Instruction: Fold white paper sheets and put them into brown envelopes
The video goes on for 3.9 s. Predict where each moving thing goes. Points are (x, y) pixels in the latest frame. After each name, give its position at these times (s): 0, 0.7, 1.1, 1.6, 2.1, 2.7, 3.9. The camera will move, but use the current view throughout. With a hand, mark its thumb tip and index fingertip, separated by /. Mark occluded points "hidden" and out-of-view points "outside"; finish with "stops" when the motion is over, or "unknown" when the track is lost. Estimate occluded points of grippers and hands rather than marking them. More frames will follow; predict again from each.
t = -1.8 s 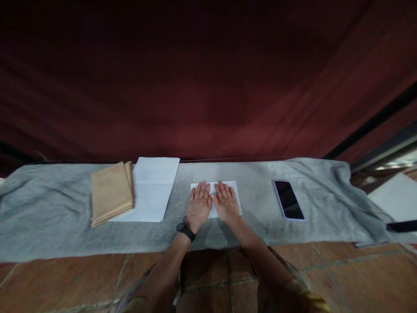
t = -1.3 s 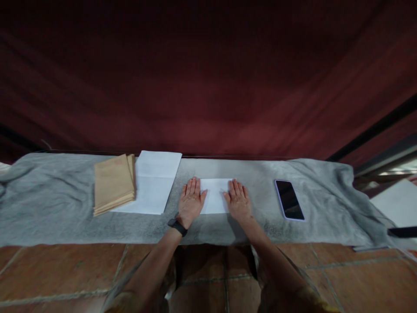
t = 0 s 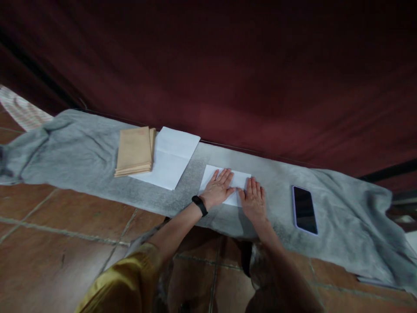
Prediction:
left hand: (234, 189)/(234, 175) (235, 221)/(235, 196) (234, 232)/(236, 207) (224, 199)/(229, 195) (222, 195)/(219, 179) (224, 194)/(218, 178) (225, 188)/(219, 173)
right hand: (241, 191)/(250, 179) (243, 193)/(249, 181) (231, 192)/(229, 179) (227, 191)/(228, 180) (234, 193)/(238, 181) (250, 196)/(256, 184) (252, 192)/(252, 188)

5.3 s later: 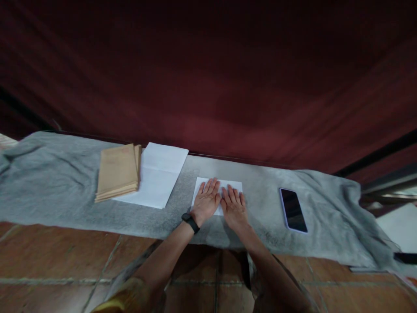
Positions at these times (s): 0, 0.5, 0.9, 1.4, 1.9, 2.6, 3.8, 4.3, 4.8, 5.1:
left hand: (217, 195)/(220, 183) (212, 193)/(206, 180) (211, 193)/(206, 180) (222, 200)/(224, 189) (217, 197)/(212, 183) (214, 195)/(207, 181) (223, 198)/(224, 187) (218, 194)/(220, 183) (214, 193)/(210, 181) (210, 194)/(204, 181)
right hand: (223, 202)/(223, 189) (231, 202)/(236, 189) (241, 203)/(245, 192) (223, 194)/(225, 185) (226, 194)/(234, 183) (234, 201)/(242, 189) (230, 195)/(228, 185) (220, 193)/(221, 183) (224, 194)/(229, 183) (228, 196)/(235, 185)

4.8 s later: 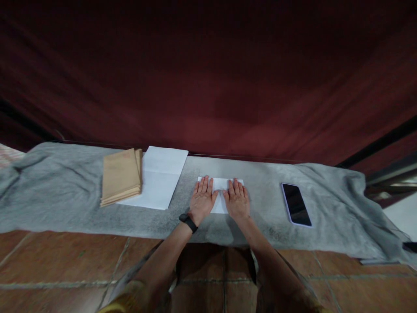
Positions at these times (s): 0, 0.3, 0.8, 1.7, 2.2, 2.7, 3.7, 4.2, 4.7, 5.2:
folded white paper sheet: (220, 196) (220, 195) (220, 195) (220, 197) (221, 195) (220, 196) (220, 196) (220, 195) (224, 192) (232, 173)
left hand: (216, 192)/(211, 180) (211, 193)/(205, 181) (224, 215)/(223, 199) (237, 243)/(231, 218) (221, 200)/(217, 187) (221, 202)/(213, 186) (217, 200)/(209, 185) (211, 198)/(202, 184) (214, 194)/(206, 182) (209, 181)/(222, 180)
right hand: (225, 192)/(230, 182) (230, 194)/(236, 183) (234, 195)/(237, 184) (223, 197)/(221, 186) (223, 198)/(220, 186) (232, 199)/(235, 186) (235, 204)/(239, 190) (246, 198)/(246, 195) (246, 191)/(245, 197) (231, 201)/(227, 198)

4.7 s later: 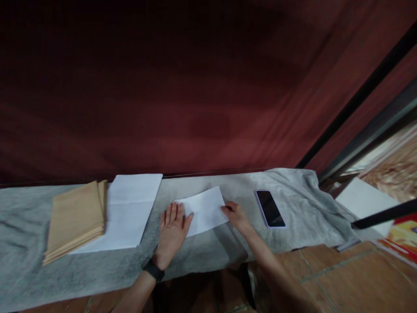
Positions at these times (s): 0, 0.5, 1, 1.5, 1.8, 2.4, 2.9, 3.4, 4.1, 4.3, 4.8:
folded white paper sheet: (202, 211) (203, 192) (204, 218) (200, 222) (202, 220) (202, 220) (201, 221) (201, 221) (200, 221) (201, 223) (198, 221)
left hand: (192, 217)/(183, 205) (180, 205)/(196, 201) (189, 219)/(192, 210) unknown
right hand: (223, 207)/(223, 212) (204, 221)/(200, 218) (201, 220)/(195, 216) (205, 217)/(202, 204) (204, 216)/(203, 204) (205, 219)/(203, 206) (208, 218)/(211, 204) (216, 218)/(222, 204) (204, 236)/(205, 218) (205, 237)/(205, 219) (220, 222)/(214, 210)

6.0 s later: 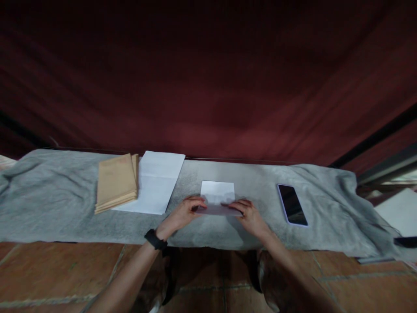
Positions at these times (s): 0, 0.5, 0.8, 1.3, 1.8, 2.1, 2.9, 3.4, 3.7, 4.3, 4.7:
left hand: (203, 215)/(207, 210) (202, 209)/(200, 217) (202, 196)/(202, 202) (203, 190)/(199, 195) (202, 190)/(200, 193) (202, 189)/(200, 192) (203, 190)/(200, 191) (203, 190)/(201, 190) (218, 195)/(213, 185) (217, 196)/(210, 185) (221, 198)/(210, 185)
right hand: (236, 212)/(226, 208) (232, 211)/(228, 213) (231, 200)/(232, 202) (230, 195)/(234, 194) (230, 193)/(236, 192) (231, 192)/(236, 189) (217, 197)/(219, 187) (216, 199)/(220, 187) (219, 199)/(220, 187) (225, 197)/(226, 186) (231, 196)/(234, 185)

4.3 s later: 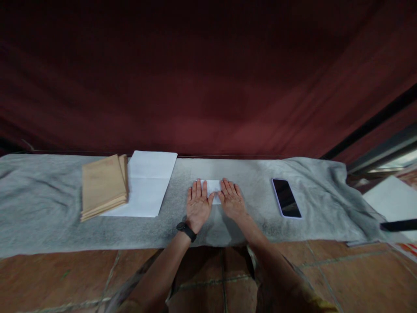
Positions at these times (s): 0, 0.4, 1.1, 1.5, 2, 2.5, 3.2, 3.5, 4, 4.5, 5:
folded white paper sheet: (213, 192) (214, 192) (213, 192) (211, 192) (211, 193) (212, 193) (212, 189) (219, 178) (214, 200) (214, 188) (214, 191)
left hand: (212, 195)/(204, 183) (216, 196)/(204, 183) (208, 195)/(199, 182) (225, 213)/(223, 197) (224, 218)/(225, 202) (200, 208)/(211, 202) (202, 200)/(209, 197) (198, 185)/(184, 171) (208, 202)/(211, 196) (202, 192)/(200, 183) (198, 192)/(198, 175)
right hand: (220, 195)/(220, 184) (226, 193)/(228, 182) (223, 205)/(224, 191) (227, 202)/(224, 191) (226, 195)/(226, 184) (225, 195)/(226, 183) (216, 202)/(212, 192) (228, 185)/(223, 188) (228, 188)/(230, 190) unknown

